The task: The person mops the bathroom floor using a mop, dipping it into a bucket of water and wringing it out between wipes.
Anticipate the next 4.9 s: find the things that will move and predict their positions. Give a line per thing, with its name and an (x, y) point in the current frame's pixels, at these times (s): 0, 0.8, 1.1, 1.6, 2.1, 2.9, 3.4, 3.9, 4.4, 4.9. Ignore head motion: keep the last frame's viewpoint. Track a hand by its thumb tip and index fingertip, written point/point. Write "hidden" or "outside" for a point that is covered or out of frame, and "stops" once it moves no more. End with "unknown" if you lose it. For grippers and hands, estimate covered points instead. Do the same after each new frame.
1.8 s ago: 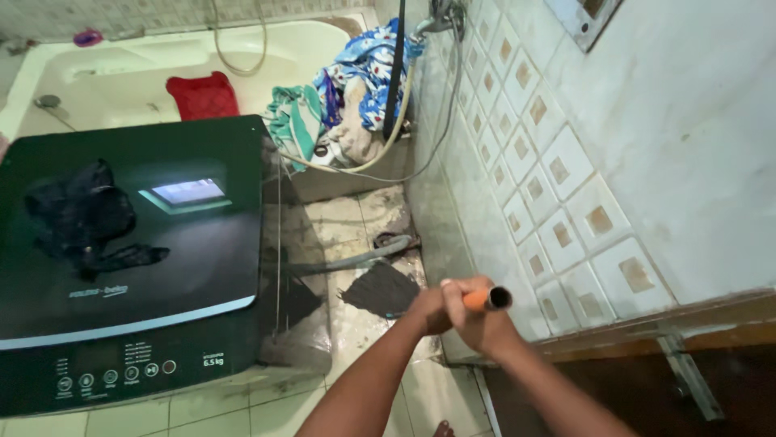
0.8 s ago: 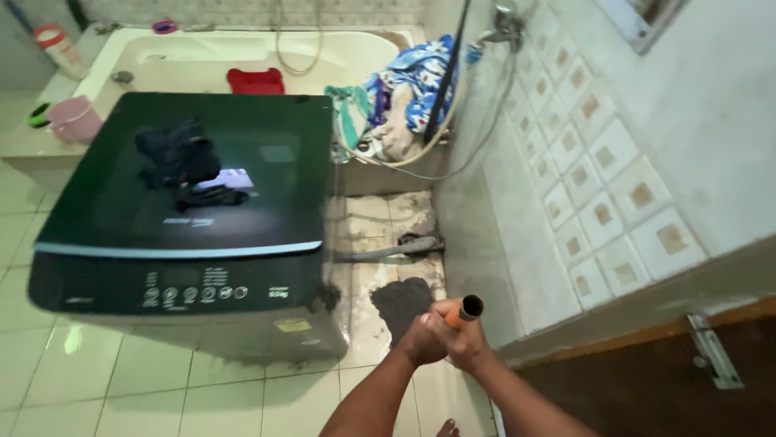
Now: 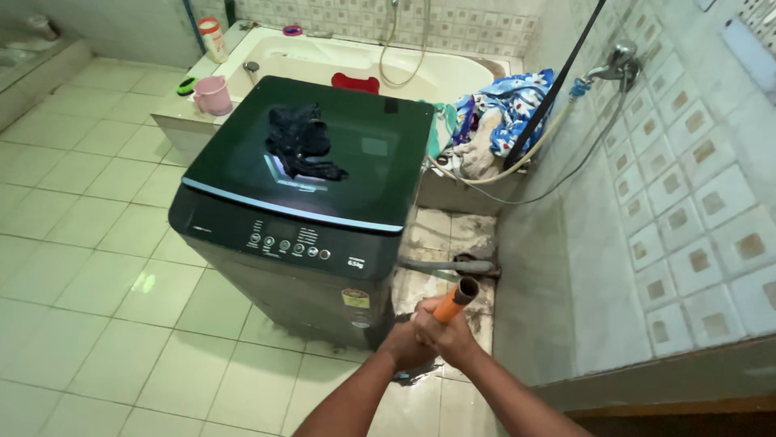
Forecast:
orange-handled mop with dark string head: (432, 325) (534, 320) (507, 316) (437, 320) (479, 335) (513, 338) (450, 340) (438, 351) (532, 327) (544, 352)
left hand: (439, 346)/(436, 333) (534, 332)/(537, 328) (514, 325)/(521, 315) (429, 340)/(430, 336) (478, 342)/(477, 343) (534, 349)/(527, 342) (472, 349)/(479, 333) (442, 366)/(440, 355) (529, 331)/(529, 328) (567, 364)/(568, 352)
right hand: (417, 314)/(430, 334) (546, 299)/(548, 321) (507, 300)/(510, 314) (419, 310)/(427, 327) (484, 311)/(492, 333) (524, 336)/(531, 350) (438, 345)/(449, 346) (423, 342)/(437, 362) (543, 308)/(552, 335) (557, 350)/(564, 368)

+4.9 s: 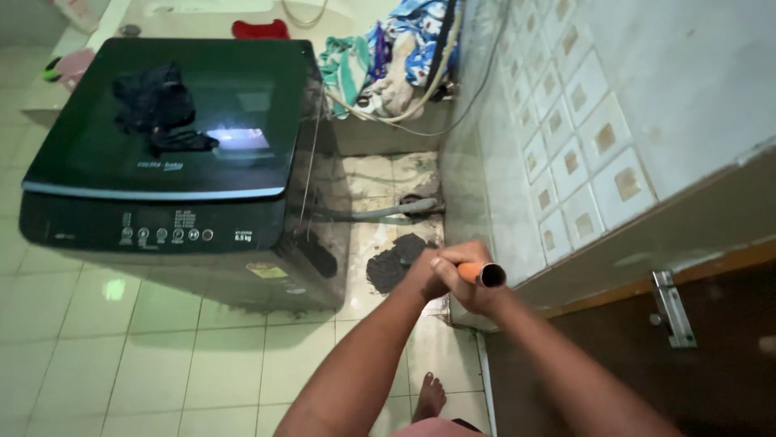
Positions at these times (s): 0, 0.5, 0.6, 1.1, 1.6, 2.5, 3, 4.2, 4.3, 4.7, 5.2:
orange-handled mop with dark string head: (441, 267) (448, 379) (455, 403) outside (441, 402) outside outside outside outside outside outside
left hand: (471, 272)/(474, 262) (458, 383)/(457, 376) (463, 413)/(461, 404) outside (447, 390)/(449, 386) outside outside outside outside outside outside/(242, 432)
right hand: (436, 263)/(447, 278) (438, 388)/(463, 402) (447, 417)/(471, 433) (418, 434)/outside (416, 396)/(431, 421) outside outside outside outside outside outside

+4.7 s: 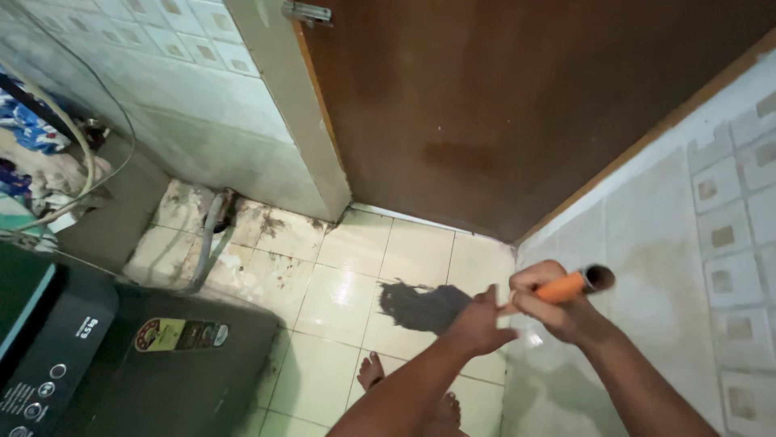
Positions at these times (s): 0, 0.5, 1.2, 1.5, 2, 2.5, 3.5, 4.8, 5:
orange-handled mop with dark string head: (507, 308) (512, 320) (496, 312) (454, 316) (328, 277) (350, 287) (551, 422) outside outside
left hand: (516, 334)/(494, 287) (362, 432)/(356, 428) (498, 318)/(505, 263) (481, 328)/(482, 301) (357, 278)/(349, 240) (370, 288)/(366, 289) (578, 427)/(576, 412) outside outside
right hand: (516, 299)/(548, 303) (507, 300)/(540, 308) (492, 302)/(515, 311) (449, 312)/(465, 317) (293, 275)/(306, 284) (343, 261)/(352, 293) (576, 430)/outside outside outside

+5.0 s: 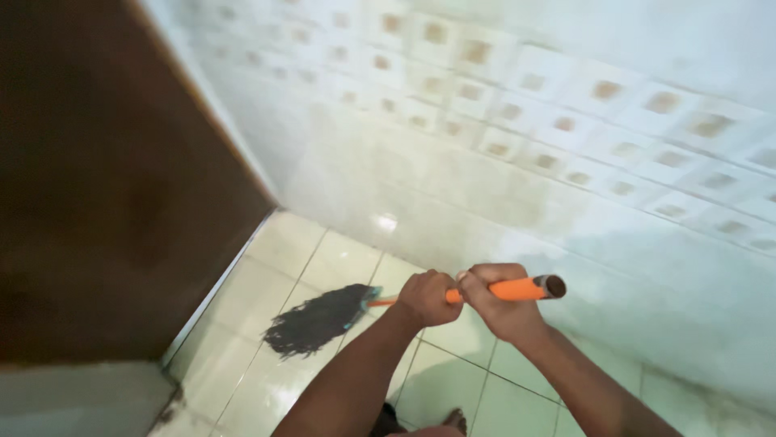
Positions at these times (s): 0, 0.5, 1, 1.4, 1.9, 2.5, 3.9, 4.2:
orange-handled mop with dark string head: (446, 296) (545, 342) (498, 367) (449, 340) (450, 300) (525, 310) (556, 255) (566, 309)
left hand: (458, 293)/(450, 296) (577, 364)/(567, 356) (528, 384)/(522, 374) (461, 347)/(447, 335) (450, 294)/(446, 291) (548, 321)/(554, 307) (556, 237)/(539, 231) (554, 281)/(535, 275)
right hand: (465, 277)/(475, 304) (554, 322)/(578, 349) (484, 369)/(518, 390) (422, 344)/(455, 356) (489, 301)/(501, 340) (537, 304)/(558, 340) (611, 313)/(612, 327) (650, 387)/(649, 420)

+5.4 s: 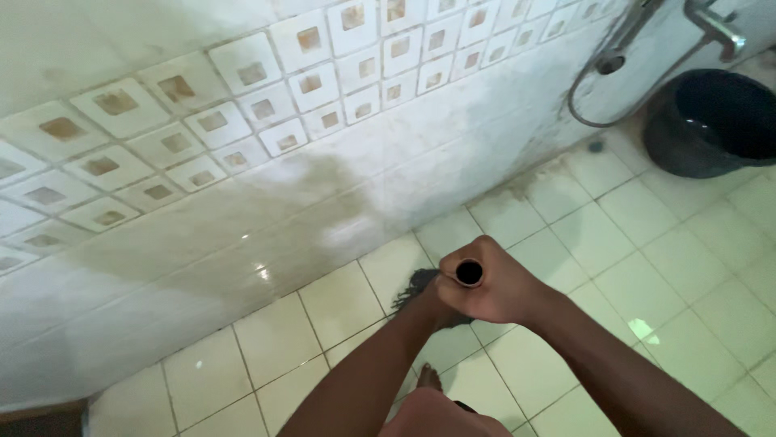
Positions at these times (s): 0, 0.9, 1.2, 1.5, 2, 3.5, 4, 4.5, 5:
orange-handled mop with dark string head: (449, 286) (317, 314) (345, 325) (436, 333) (603, 342) (596, 214) (707, 139) (713, 117) (657, 153)
left hand: (488, 297)/(487, 288) (325, 319)/(318, 304) (353, 326)/(340, 330) (432, 334)/(421, 336) (599, 350)/(591, 348) (562, 231)/(552, 233) (683, 161)/(668, 163) (721, 133)/(712, 118) (651, 163)/(637, 144)
right hand: (449, 286)/(486, 283) (278, 309)/(302, 324) (351, 309)/(368, 328) (466, 316)/(471, 339) (653, 332)/(678, 364) (675, 178)/(678, 187) (761, 92)/outside (723, 85)/(753, 91) (661, 128)/(691, 129)

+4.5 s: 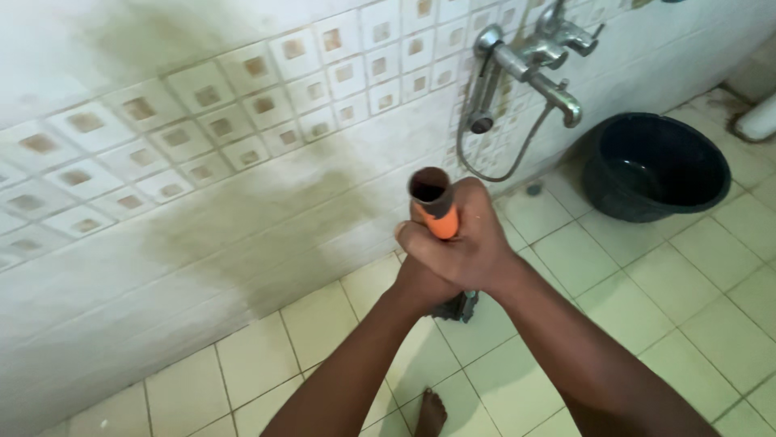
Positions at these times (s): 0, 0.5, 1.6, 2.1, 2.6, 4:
orange-handled mop with dark string head: (446, 249) (393, 289) outside (31, 333) (55, 270) (385, 292)
left hand: (488, 253)/(482, 234) (423, 284)/(415, 258) (27, 335)/(36, 348) (89, 320)/(90, 326) (109, 257)/(114, 270) (397, 303)/(403, 305)
right hand: (409, 231)/(441, 239) (338, 284)/(373, 286) outside outside outside (381, 283)/(398, 299)

